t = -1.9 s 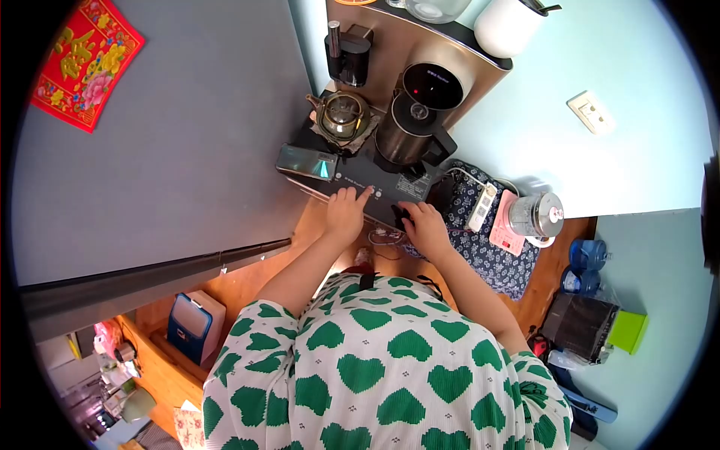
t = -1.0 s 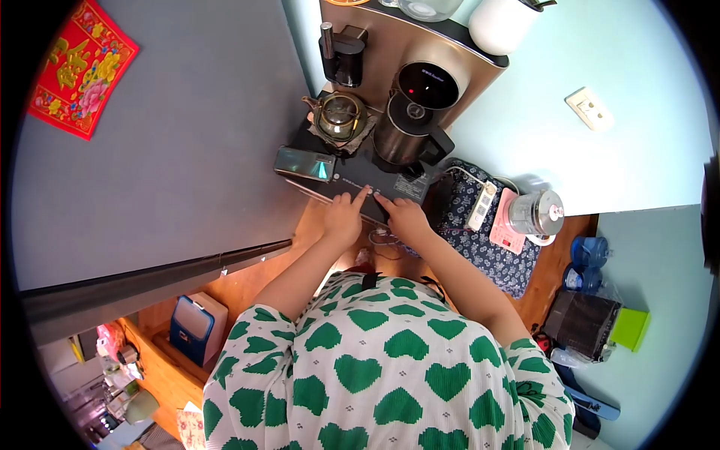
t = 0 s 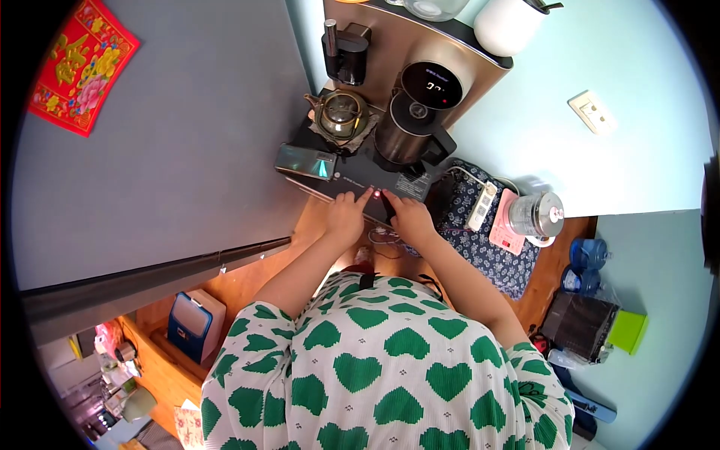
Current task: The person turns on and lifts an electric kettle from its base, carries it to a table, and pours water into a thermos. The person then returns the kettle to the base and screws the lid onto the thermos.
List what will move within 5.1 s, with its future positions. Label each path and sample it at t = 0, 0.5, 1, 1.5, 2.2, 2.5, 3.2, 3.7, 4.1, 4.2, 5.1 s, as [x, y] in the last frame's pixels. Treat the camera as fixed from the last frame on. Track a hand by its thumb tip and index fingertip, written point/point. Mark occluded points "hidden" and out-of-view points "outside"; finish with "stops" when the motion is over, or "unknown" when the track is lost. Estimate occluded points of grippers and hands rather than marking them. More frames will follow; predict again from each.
left hand: [356, 211]/[369, 188] [358, 212]/[370, 186] [358, 211]/[371, 183] [358, 212]/[372, 182] [359, 213]/[370, 181] [360, 213]/[370, 181] [366, 221]/[375, 189] [374, 222]/[379, 191] stops

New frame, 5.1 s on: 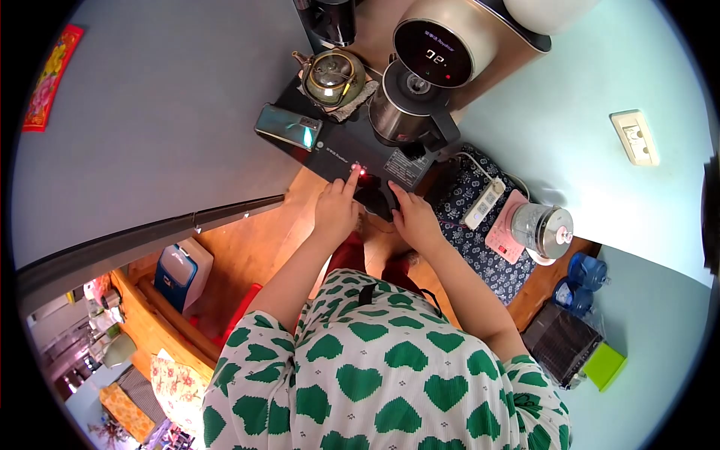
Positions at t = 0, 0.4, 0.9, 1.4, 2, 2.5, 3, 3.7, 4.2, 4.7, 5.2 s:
left hand: [351, 203]/[356, 166] [351, 202]/[361, 168] [352, 202]/[363, 169] [352, 202]/[360, 165] [352, 204]/[361, 167] [353, 203]/[362, 169] [352, 203]/[363, 168] [351, 202]/[355, 164] [345, 201]/[346, 162] [421, 218]/[445, 185] [504, 266]/[520, 238]

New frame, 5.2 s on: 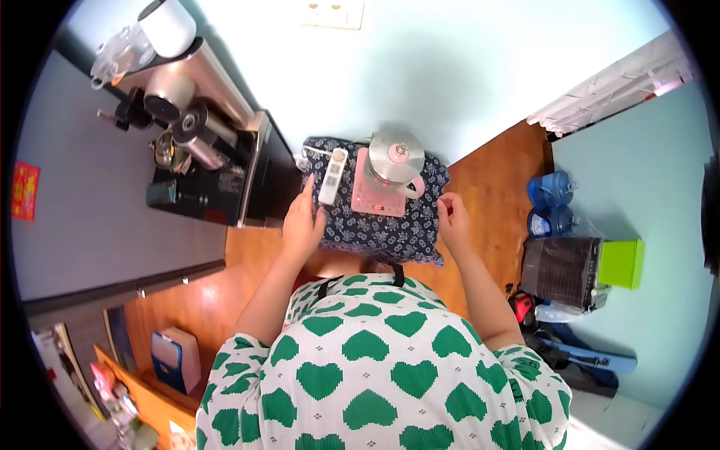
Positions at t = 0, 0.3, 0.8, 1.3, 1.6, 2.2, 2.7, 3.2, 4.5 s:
left hand: [319, 211]/[310, 177] [331, 244]/[330, 224] [329, 326]/[323, 331] [337, 377]/[334, 382] [350, 390]/[343, 389] [327, 383]/[323, 356] outside/[337, 417] [338, 363]/[335, 334] [320, 290]/[317, 283]
right hand: [438, 202]/[441, 199] [430, 219]/[425, 214] [400, 274]/[413, 273] [394, 327]/[404, 323] [377, 344]/[370, 337] outside/[333, 441] [349, 350]/[332, 333] [388, 437]/[347, 421] [429, 222]/[422, 229]

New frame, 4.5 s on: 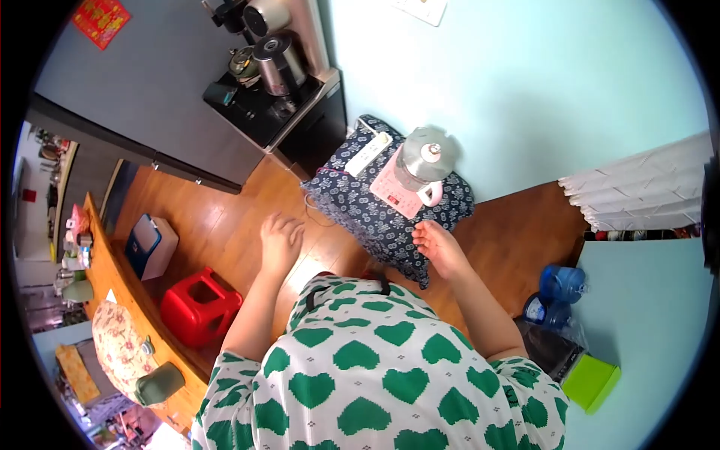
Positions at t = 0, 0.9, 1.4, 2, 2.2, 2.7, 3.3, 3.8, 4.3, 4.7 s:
white power strip: [368, 153] [363, 149] [358, 142] [361, 141] [360, 142] [370, 152] [372, 133] stops
left hand: [300, 233]/[300, 225] [352, 168]/[345, 151] [348, 162]/[340, 144] [356, 164]/[345, 140] [354, 166]/[344, 141] [353, 168]/[350, 150] [362, 151]/[352, 135] [364, 155]/[352, 133] [354, 145]/[348, 131] [353, 192]/[355, 183]
right hand: [426, 224]/[417, 227] [397, 241]/[390, 244] [382, 238]/[377, 241] [385, 243]/[380, 244] [385, 239]/[379, 241] [386, 241]/[380, 243] [385, 240]/[380, 242] [391, 240]/[388, 242] [415, 241]/[413, 239] [423, 236]/[422, 233]

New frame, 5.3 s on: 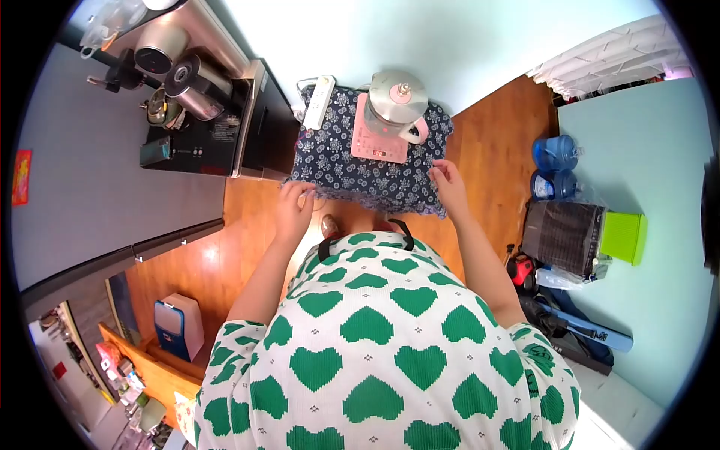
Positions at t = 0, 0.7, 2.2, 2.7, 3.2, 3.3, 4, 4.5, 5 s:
glass electric kettle with steel lid and pink handle: [395, 105] [395, 105] [394, 103] [397, 103] [374, 137] [358, 161] [245, 373] [221, 424] [219, 440]
left hand: [311, 192]/[311, 187] [307, 188]/[303, 189] [383, 154]/[382, 152] [368, 161]/[367, 159] [318, 234]/[316, 237] [304, 265]/[303, 269] [286, 440]/[286, 442] [263, 444]/[264, 444] [258, 449]/[263, 446]
right hand: [434, 169]/[431, 163] [424, 140]/[427, 130] [427, 119]/[416, 126] [436, 110]/[428, 120] [421, 117]/[414, 126] [403, 135]/[397, 142] [235, 376]/[239, 377] [201, 427]/[207, 428] [198, 444]/[202, 444]

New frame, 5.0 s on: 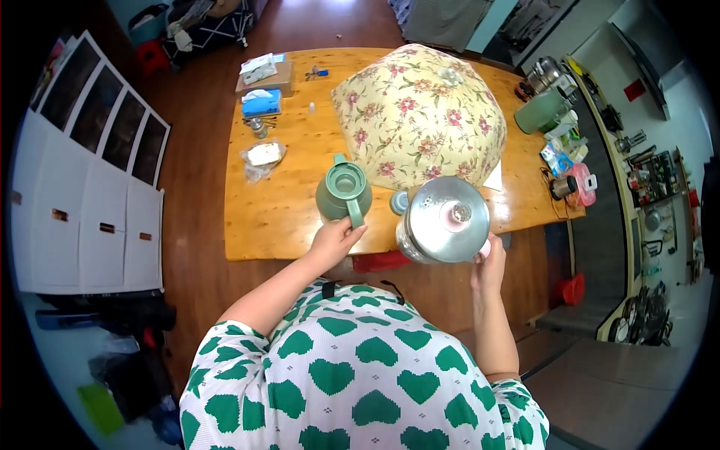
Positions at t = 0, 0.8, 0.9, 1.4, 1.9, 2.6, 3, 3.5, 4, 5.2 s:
glass electric kettle with steel lid and pink handle: [443, 222] [408, 191] [393, 183] [380, 183] [380, 184] [379, 187] [378, 187] stops
green thermos jug: [343, 193] [329, 197] stops
left hand: [364, 228]/[355, 230] [373, 156]/[387, 136] [380, 163]/[398, 143] [356, 169]/[369, 150] [358, 172]/[370, 149] [356, 173]/[367, 154] [352, 170]/[364, 155] [350, 170]/[361, 154] [348, 171]/[359, 155] [341, 167]/[353, 150]
right hand: [492, 232]/[482, 237] [459, 190]/[444, 195] [456, 187]/[443, 193] [446, 179]/[434, 190] [445, 177]/[436, 189] [444, 178]/[436, 191] [443, 177]/[435, 191] [440, 175]/[432, 193] [440, 174]/[433, 191] [441, 172]/[431, 184]

